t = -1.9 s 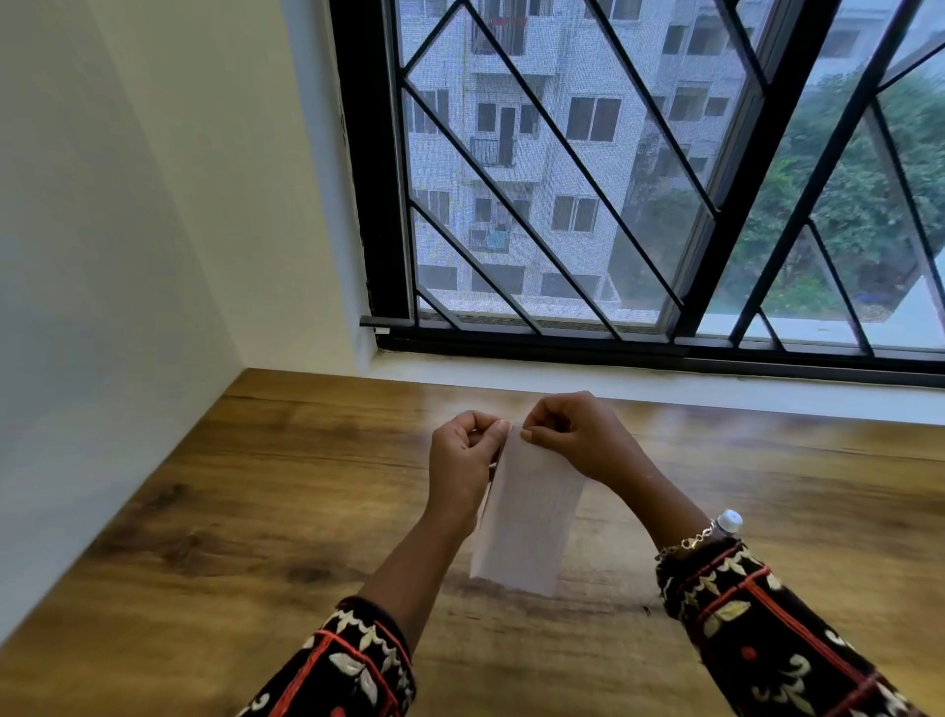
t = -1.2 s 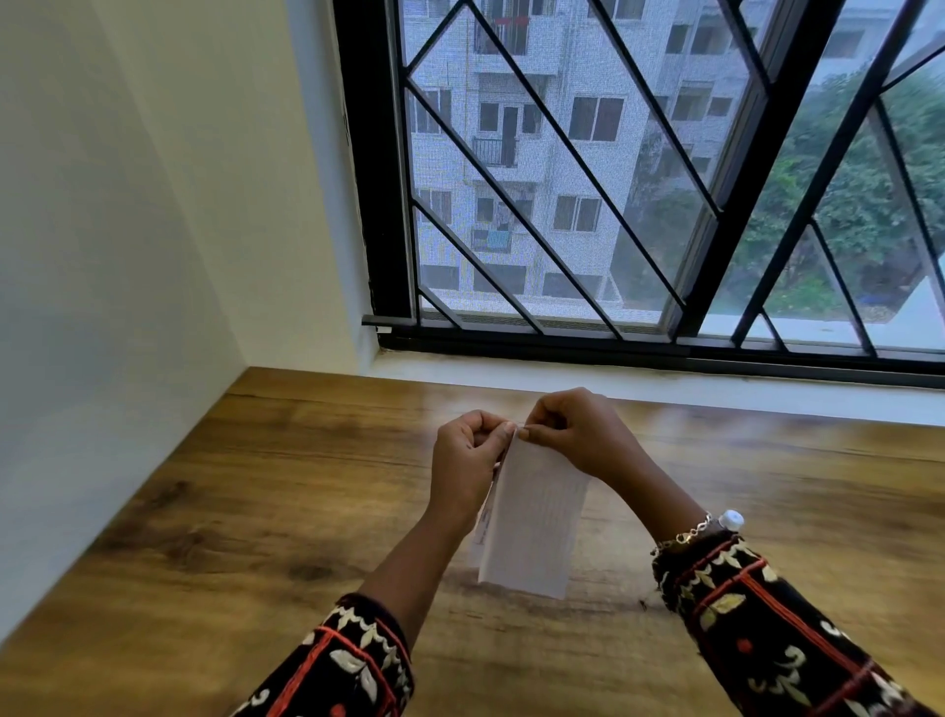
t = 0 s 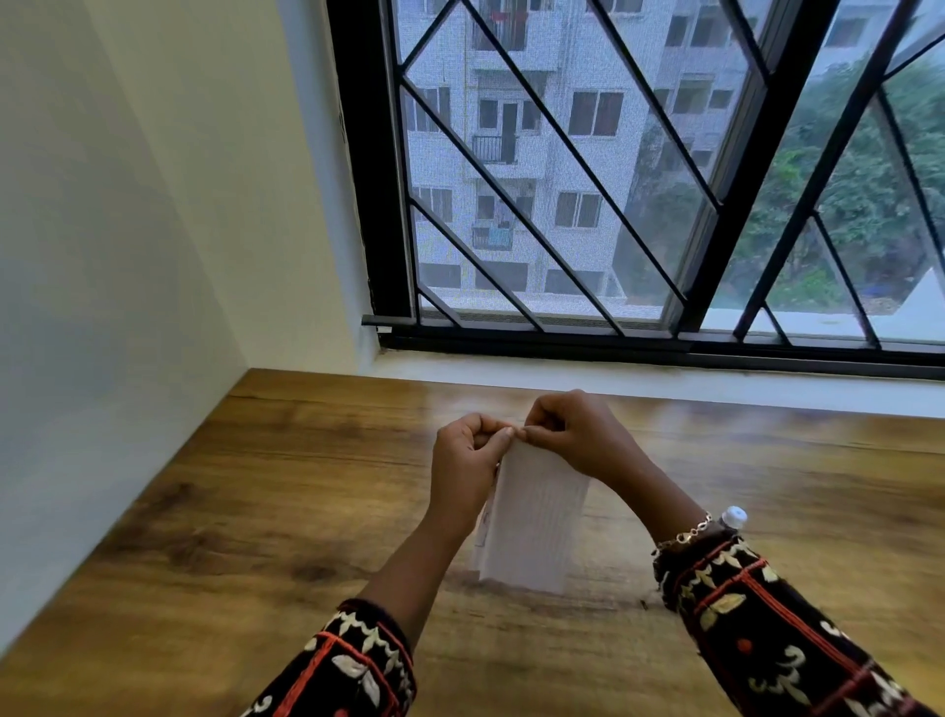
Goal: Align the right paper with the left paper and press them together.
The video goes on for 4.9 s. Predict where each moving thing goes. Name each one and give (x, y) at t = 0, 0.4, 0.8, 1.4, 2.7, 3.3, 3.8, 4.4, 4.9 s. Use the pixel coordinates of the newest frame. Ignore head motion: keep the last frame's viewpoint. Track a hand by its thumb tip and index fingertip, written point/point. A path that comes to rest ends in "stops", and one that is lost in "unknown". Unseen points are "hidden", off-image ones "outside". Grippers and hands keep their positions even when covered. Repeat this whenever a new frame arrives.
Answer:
white paper sheets held together: (532, 512) (525, 505) (524, 497) (529, 489) (512, 453) (508, 455) (508, 455) (501, 465) (477, 446)
left hand: (511, 427)/(515, 434) (508, 419)/(513, 429) (490, 413)/(496, 423) (471, 414)/(481, 420) (466, 393)/(466, 384) (456, 396)/(449, 394) (454, 397)/(444, 397) (447, 406)/(440, 409) (413, 402)/(418, 398)
right hand: (516, 431)/(526, 433) (514, 429)/(526, 431) (536, 437)/(549, 436) (544, 420)/(548, 430) (554, 431)/(567, 427) (560, 435)/(573, 433) (565, 431)/(566, 435) (559, 450)/(564, 449) (590, 437)/(579, 430)

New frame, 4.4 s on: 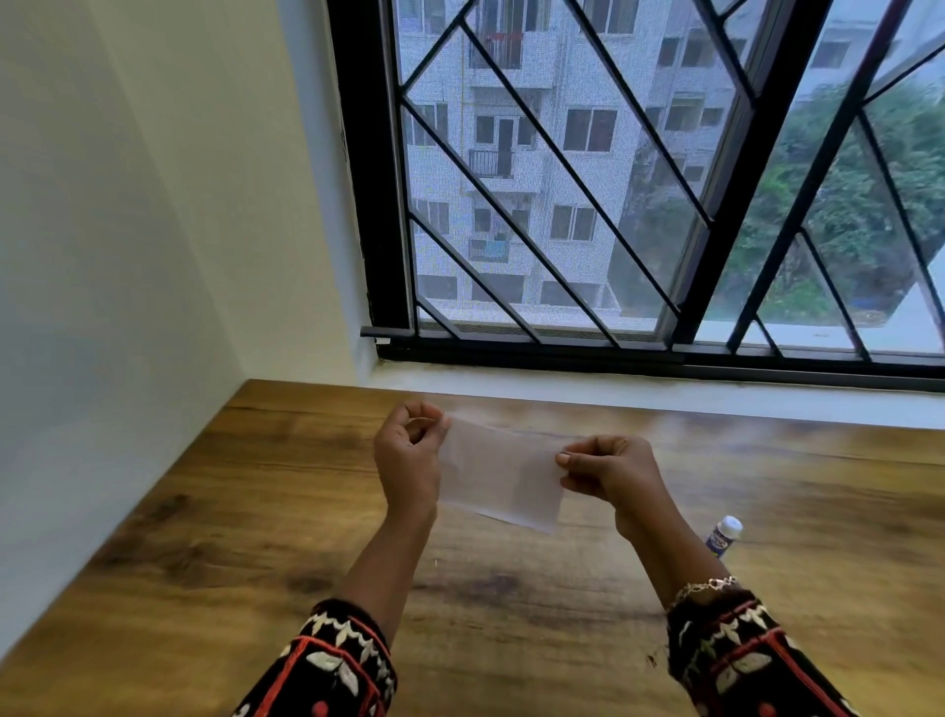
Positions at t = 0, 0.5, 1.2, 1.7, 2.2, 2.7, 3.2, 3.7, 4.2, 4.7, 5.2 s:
white paper sheets held together: (499, 475) (476, 456) (489, 462) (489, 468) (494, 470) (502, 465) (503, 451) (506, 473) (518, 466) (530, 457) (525, 456)
left hand: (446, 417)/(439, 419) (413, 412)/(417, 408) (429, 416)/(432, 412) (430, 418)/(433, 414) (435, 421)/(436, 414) (442, 424)/(439, 411) (470, 407)/(462, 391) (531, 415)/(528, 415) (506, 433)/(501, 425) (482, 430)/(476, 430) (469, 430)/(467, 424)
right hand: (556, 460)/(561, 459) (587, 447)/(577, 440) (551, 437)/(553, 438) (549, 453)/(555, 452) (553, 447)/(564, 450) (559, 441)/(582, 436) (560, 427)/(588, 416) (535, 417)/(537, 412) (558, 408)/(560, 415) (571, 405)/(572, 409) (569, 405)/(571, 409)

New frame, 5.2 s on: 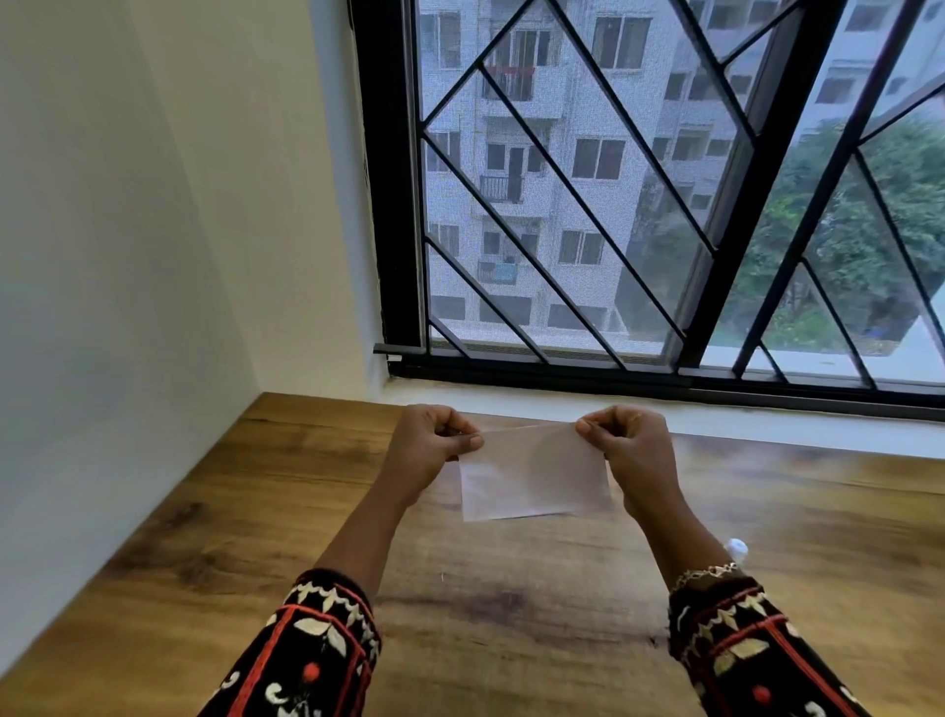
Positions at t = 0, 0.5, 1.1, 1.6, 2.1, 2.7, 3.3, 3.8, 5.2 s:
white paper sheets held together: (533, 472) (524, 485) (505, 482) (500, 496) (503, 513) (513, 502) (504, 497) (513, 524) (502, 571)
left hand: (479, 445)/(477, 439) (540, 435)/(532, 426) (516, 428)/(516, 426) (528, 435)/(518, 438) (535, 429)/(532, 410) (532, 409)/(524, 417) (461, 417)/(456, 434) (449, 469)/(444, 481) (462, 594)/(448, 575)
right hand: (576, 423)/(578, 427) (553, 428)/(556, 432) (552, 466)/(560, 475) (551, 475)/(557, 478) (538, 460)/(540, 473) (524, 489)/(527, 500) (542, 500)/(543, 509) (563, 494)/(563, 516) (553, 545)/(548, 542)

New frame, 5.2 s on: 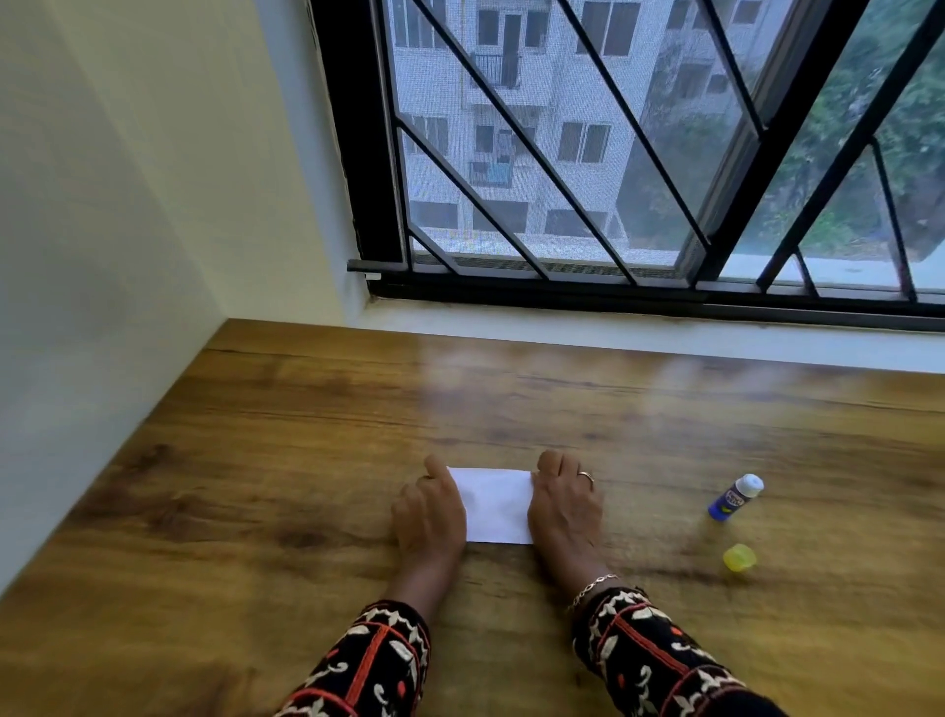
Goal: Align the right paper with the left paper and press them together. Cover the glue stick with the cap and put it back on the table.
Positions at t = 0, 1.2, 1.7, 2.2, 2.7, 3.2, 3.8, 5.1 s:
left hand: (455, 529)/(440, 511) (509, 515)/(501, 463) (511, 515)/(503, 463) (512, 516)/(502, 464) (511, 515)/(497, 463) (550, 516)/(533, 457) (614, 522)/(588, 449) (609, 513)/(585, 444)
right hand: (551, 479)/(546, 475) (541, 480)/(566, 442) (547, 492)/(544, 438) (522, 511)/(539, 459) (528, 513)/(566, 461) (614, 556)/(626, 510) (728, 574)/(732, 536) (710, 500)/(725, 491)

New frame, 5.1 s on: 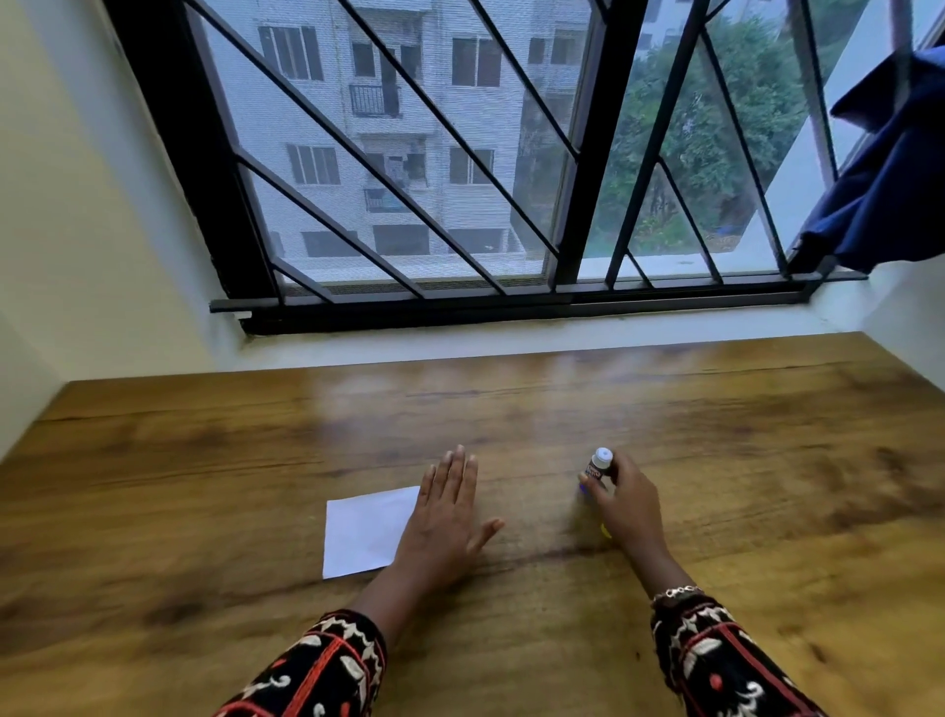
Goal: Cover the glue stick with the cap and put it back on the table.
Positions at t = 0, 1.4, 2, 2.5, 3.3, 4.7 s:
blue glue stick: (596, 473) (462, 495) (466, 493) (473, 496) (469, 497) (477, 503)
left hand: (497, 510)/(469, 449) (462, 494)/(468, 481) (473, 491)/(468, 479) (483, 493)/(472, 485) (481, 496)/(471, 482) (484, 500)/(470, 496)
right hand: (583, 478)/(594, 468) (457, 520)/(444, 504) (464, 520)/(450, 486) (463, 514)/(467, 490) (465, 517)/(451, 492) (471, 516)/(462, 493)

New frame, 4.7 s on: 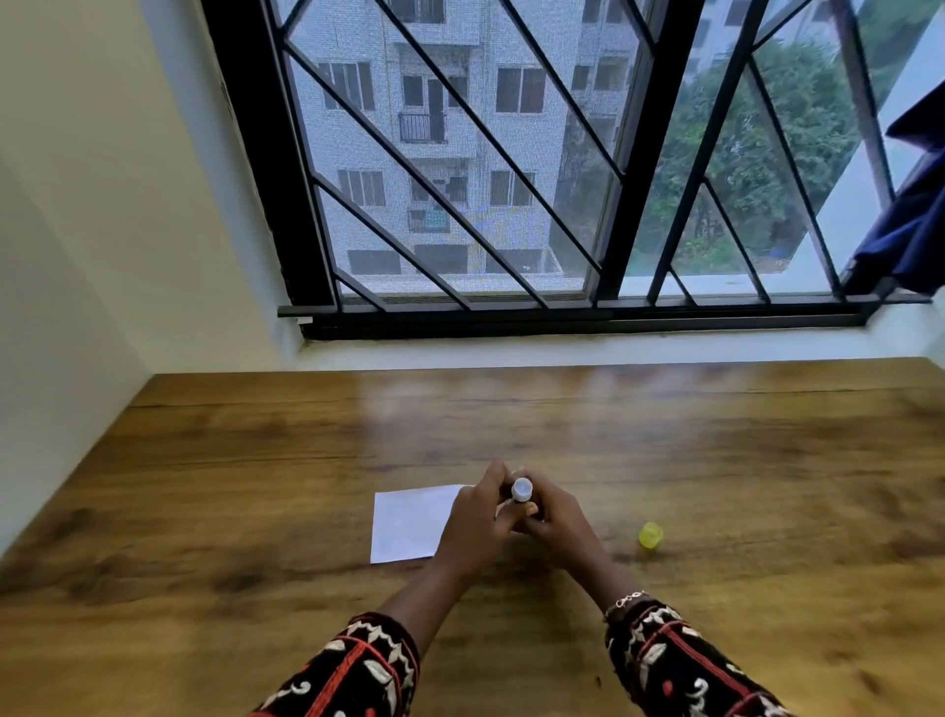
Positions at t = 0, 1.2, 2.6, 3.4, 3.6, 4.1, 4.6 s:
blue glue stick: (518, 501) (511, 497) (508, 496) (512, 495) (505, 493) (531, 488) (542, 501)
yellow glue stick cap: (650, 535) hidden (517, 481) (517, 475) (510, 474) (535, 468) (546, 479)
left hand: (525, 498)/(511, 494) (528, 502)/(504, 496) (525, 498)/(519, 484) (524, 494)/(508, 489) (520, 492)/(506, 484) (542, 508)/(496, 451) (540, 521)/(484, 452)
right hand: (511, 515)/(503, 492) (645, 534)/(629, 526) (509, 493)/(503, 477) (498, 492)/(515, 480) (502, 495)/(503, 479) (517, 483)/(534, 475) (526, 496)/(547, 485)

